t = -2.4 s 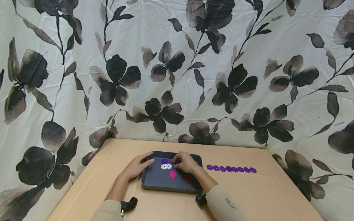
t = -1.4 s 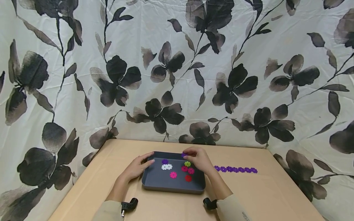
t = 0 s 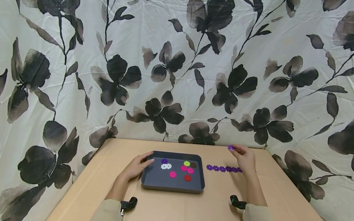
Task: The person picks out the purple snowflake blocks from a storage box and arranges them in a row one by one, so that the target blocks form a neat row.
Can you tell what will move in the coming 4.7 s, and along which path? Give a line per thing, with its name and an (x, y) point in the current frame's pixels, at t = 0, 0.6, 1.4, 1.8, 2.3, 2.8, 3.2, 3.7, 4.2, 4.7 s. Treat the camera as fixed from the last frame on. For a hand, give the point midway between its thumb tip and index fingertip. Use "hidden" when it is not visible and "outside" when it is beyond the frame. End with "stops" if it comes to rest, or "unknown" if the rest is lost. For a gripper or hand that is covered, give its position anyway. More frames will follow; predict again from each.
purple snowflake block: (231, 148) (248, 155) (257, 164) (257, 166) (258, 167) stops
right hand: (231, 148) (250, 154) (260, 165) (260, 167) (261, 168) (261, 168) (261, 169) (260, 161) (228, 146) (197, 148)

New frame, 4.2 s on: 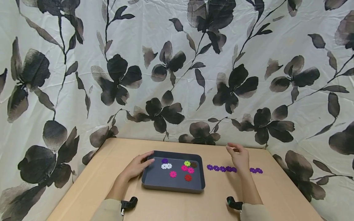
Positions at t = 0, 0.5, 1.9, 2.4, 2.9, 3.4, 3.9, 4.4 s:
purple snowflake block: (165, 161) (165, 161) (165, 161) (167, 162) (173, 159) (180, 157) (187, 154) (207, 150)
right hand: (228, 146) (198, 148) (163, 161) (164, 163) (167, 165) (169, 165) (185, 154) (207, 151)

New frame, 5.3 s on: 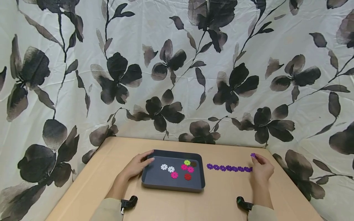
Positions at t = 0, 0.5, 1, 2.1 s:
purple snowflake block: (253, 155) (260, 161) (264, 166) hidden
right hand: (255, 156) (262, 163) (267, 167) unknown

